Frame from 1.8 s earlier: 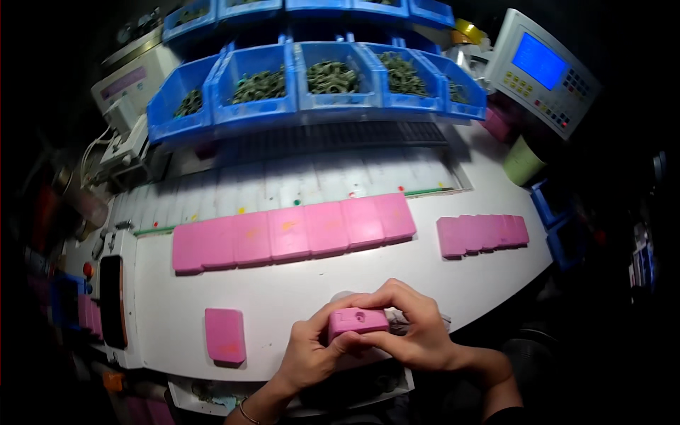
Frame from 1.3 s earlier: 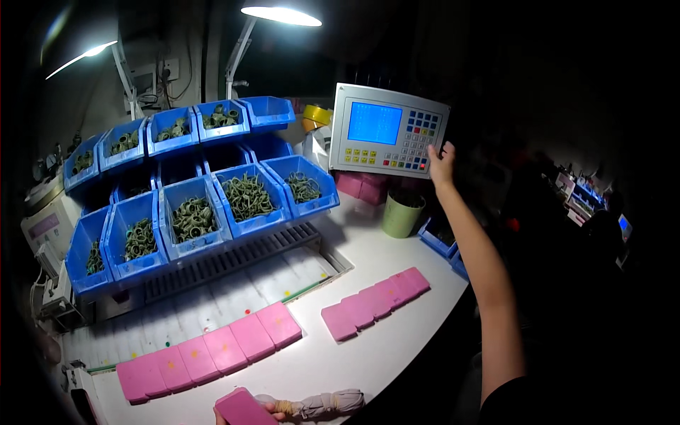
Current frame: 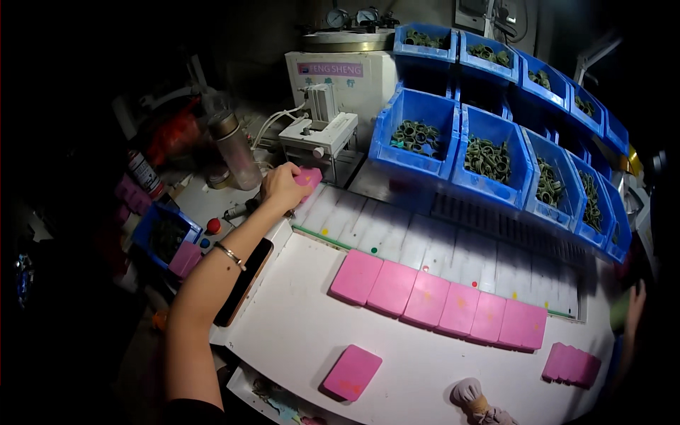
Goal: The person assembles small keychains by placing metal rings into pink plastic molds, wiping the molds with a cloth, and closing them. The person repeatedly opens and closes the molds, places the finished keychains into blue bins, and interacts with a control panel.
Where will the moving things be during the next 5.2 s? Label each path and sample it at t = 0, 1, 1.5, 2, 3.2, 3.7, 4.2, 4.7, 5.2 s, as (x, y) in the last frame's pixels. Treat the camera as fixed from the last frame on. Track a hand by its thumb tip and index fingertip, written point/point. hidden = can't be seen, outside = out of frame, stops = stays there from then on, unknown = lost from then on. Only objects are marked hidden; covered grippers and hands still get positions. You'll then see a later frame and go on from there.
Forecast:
pink rubber mold: (352, 373) (352, 373) (352, 373) (352, 373) (374, 422) (404, 389) (418, 410) (411, 408) outside
dark green wire-like ring: hidden hidden hidden hidden hidden (405, 367) (427, 405) (433, 424) (430, 403)
left hand: (306, 190)/(294, 174) (346, 265)/(330, 231) (176, 389)/(162, 375) (207, 404)/(182, 377) (347, 406)/(398, 412) (369, 352)/(427, 362) (412, 393)/(427, 400) (401, 378)/(411, 396) outside/(433, 415)

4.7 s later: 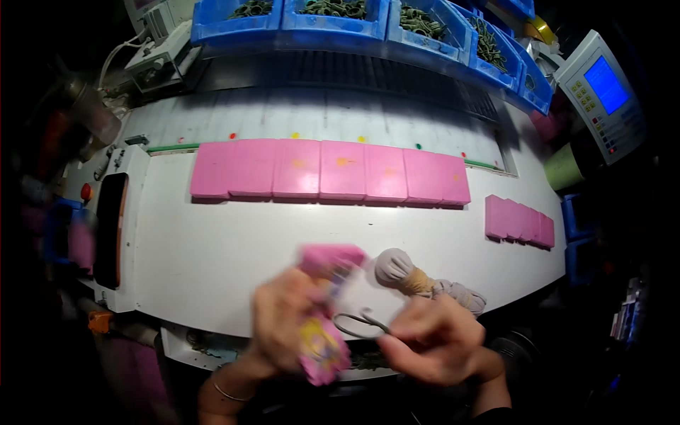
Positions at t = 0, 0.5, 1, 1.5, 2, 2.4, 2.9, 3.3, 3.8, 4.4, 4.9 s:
pink rubber mold: (327, 308) (351, 358) (351, 356) (335, 362) (354, 303) (366, 316) (376, 323) (349, 312) (339, 305) stops
tied gray cloth pouch: (427, 286) (427, 286) (427, 286) (427, 286) (427, 286) (427, 286) (427, 286) (424, 278) (420, 298) (439, 279) (399, 297)
dark green wire-like ring: (361, 325) (354, 296) (354, 304) (358, 313) hidden hidden hidden hidden hidden hidden hidden
left hand: (291, 272)/(324, 292) (357, 329)/(364, 310) (361, 328)/(361, 320) (353, 338)/(354, 329) (323, 247)/(354, 260) (304, 249)/(375, 242) (353, 386)/(377, 279) (364, 332)/(357, 269) (362, 333)/(356, 266) (365, 329)/(357, 267) (371, 332)/(360, 263)
right hand: (378, 347)/(399, 332) (366, 333)/(370, 311) (379, 327)/(381, 321) (398, 328)/(393, 312) (565, 83)/(557, 83) (393, 294)/(384, 269) (394, 283)/(366, 271) (429, 299)/(419, 258) (415, 324)/(386, 313) (432, 303)/(412, 290) (411, 317)/(385, 288)

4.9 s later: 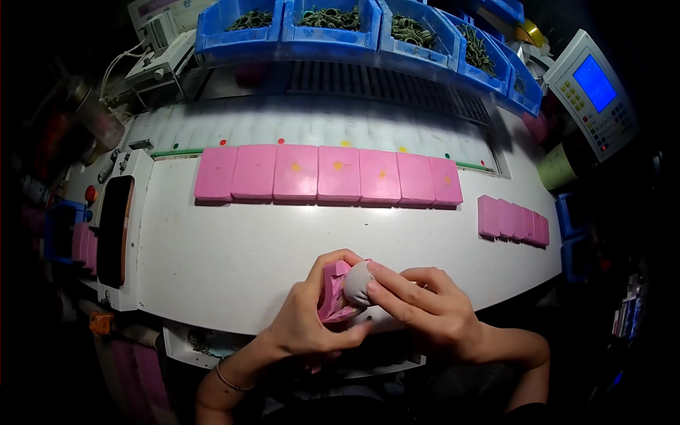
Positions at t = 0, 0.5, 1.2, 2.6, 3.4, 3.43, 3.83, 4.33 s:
pink rubber mold: (338, 295) (340, 306) (346, 301) (331, 284) (328, 287) (325, 285) (343, 301) (322, 270)
tied gray cloth pouch: (393, 290) (425, 305) (388, 295) (387, 321) (398, 323) (404, 314) (417, 282) (417, 282)
left hand: (367, 324)/(355, 259) (304, 244)/(363, 273) (315, 245)/(363, 264) (309, 273)/(334, 254) (296, 265)/(329, 244) (294, 264)/(326, 244) (311, 313)/(336, 252) (332, 302)/(288, 238)
right hand: (405, 310)/(379, 281) (401, 310)/(400, 299) (375, 314)/(356, 298) (392, 339)/(359, 315) (396, 336)/(368, 311) (403, 330)/(377, 302) (354, 320)/(351, 271) (323, 278)/(333, 248)

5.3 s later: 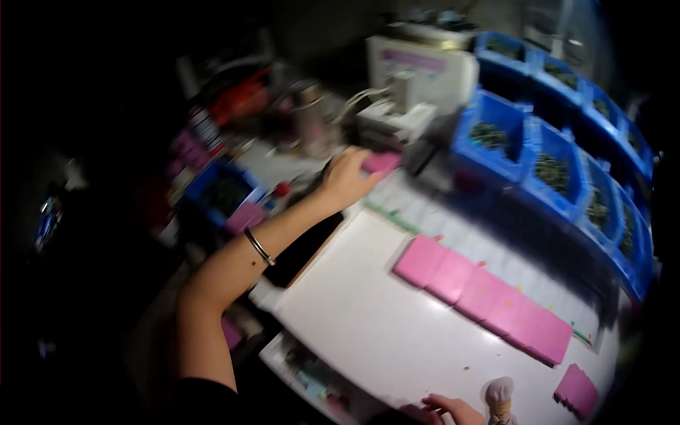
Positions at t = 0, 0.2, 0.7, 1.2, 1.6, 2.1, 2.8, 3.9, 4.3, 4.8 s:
pink rubber mold: (381, 163) (445, 176) stops
wide pink rubber mold: hidden hidden (189, 382) (192, 381) (190, 385) (214, 374) (443, 339) (473, 402) (476, 395) (469, 389)
wide pink rubber mold: hidden hidden hidden (188, 400) (185, 400) (191, 360) (387, 308) stops
dark green ring with stem: hidden hidden hidden hidden hidden hidden hidden hidden (492, 387) (466, 388)
left hand: (376, 177)/(364, 154) (257, 224)/(254, 210) (194, 388)/(172, 370) (181, 372)/(176, 373) (179, 374)/(177, 373) (191, 349)/(186, 356) (446, 363)/(455, 315) (450, 400)/(493, 368) (471, 390)/(475, 377) (473, 370)/(462, 374)
right hand: (435, 414)/(435, 397) (441, 419)/(439, 404) outside/(418, 413) (396, 420)/(392, 410) outside/(391, 420) outside outside (476, 419)/(507, 385) (476, 413)/(498, 392) (457, 408)/(481, 387)

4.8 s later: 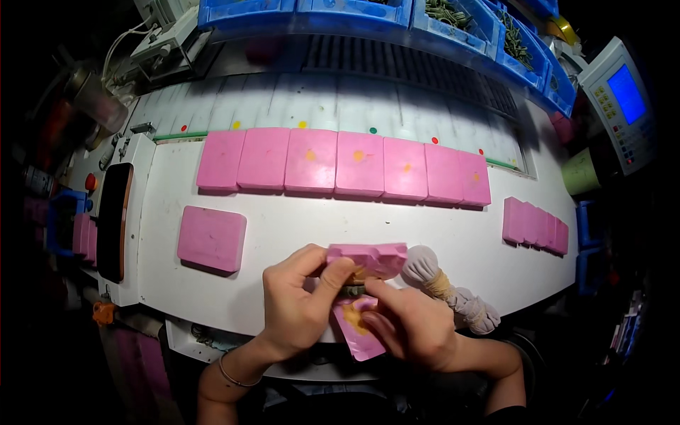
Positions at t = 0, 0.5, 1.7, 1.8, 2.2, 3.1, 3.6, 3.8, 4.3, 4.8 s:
wide pink rubber mold: (364, 285) (366, 286) (337, 261) (337, 261) (337, 261) (337, 261) (337, 261) (337, 261) (351, 260) (363, 320)
dark green ring with stem: (356, 288) (373, 299) (390, 294) (384, 300) (385, 307) (380, 297) hidden hidden hidden hidden
left hand: (347, 262)/(341, 271) (348, 248)/(343, 271) (300, 283)/(313, 256) (325, 299)/(340, 277) (359, 319)/(372, 299) (371, 312)/(374, 288) (95, 216)/(95, 208) (59, 221)/(48, 222) (356, 284)/(332, 230) (370, 345)/(362, 310)
right hand: (366, 315)/(372, 281) (372, 310)/(381, 280) (382, 323)/(385, 314) (379, 328)/(382, 319) (400, 320)/(404, 283) (411, 303)/(395, 325) (374, 352)/(374, 347) (384, 353)/(379, 346) (384, 313)/(377, 300) (425, 308)/(422, 278)

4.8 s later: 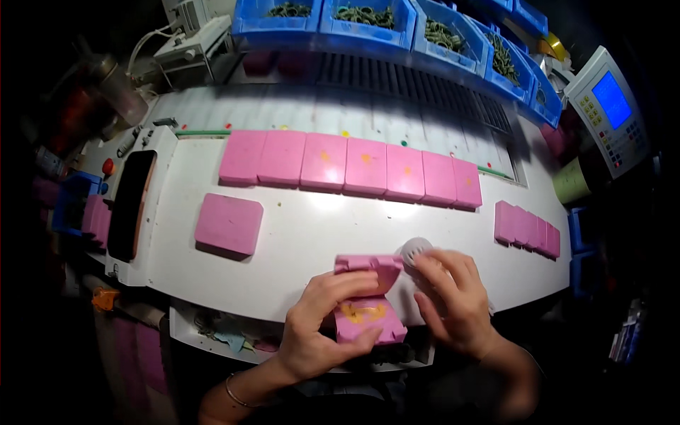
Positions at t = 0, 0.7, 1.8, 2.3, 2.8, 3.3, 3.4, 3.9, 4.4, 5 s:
wide pink rubber mold: (369, 301) (373, 266) stops
tied gray cloth pouch: (438, 272) (420, 300) (406, 304) (409, 236) (410, 222) (432, 222) (432, 220) (430, 232) (469, 249) (469, 249)
left hand: (375, 325)/(368, 288) (374, 318)/(384, 252) (368, 315)/(375, 235) (382, 306)/(358, 187) (380, 302)/(341, 180) (371, 314)/(386, 233) (367, 315)/(387, 243) (366, 311)/(381, 268) (364, 300)/(382, 242) (360, 275)/(358, 239)
right hand: (425, 296)/(421, 263) (414, 321)/(391, 296) (395, 331)/(366, 306) (401, 264)/(374, 244) (397, 254)/(367, 225) (450, 251)/(420, 212) (447, 249)/(419, 210) (424, 264)/(395, 234) (397, 258)/(404, 214) (396, 278)/(398, 231)

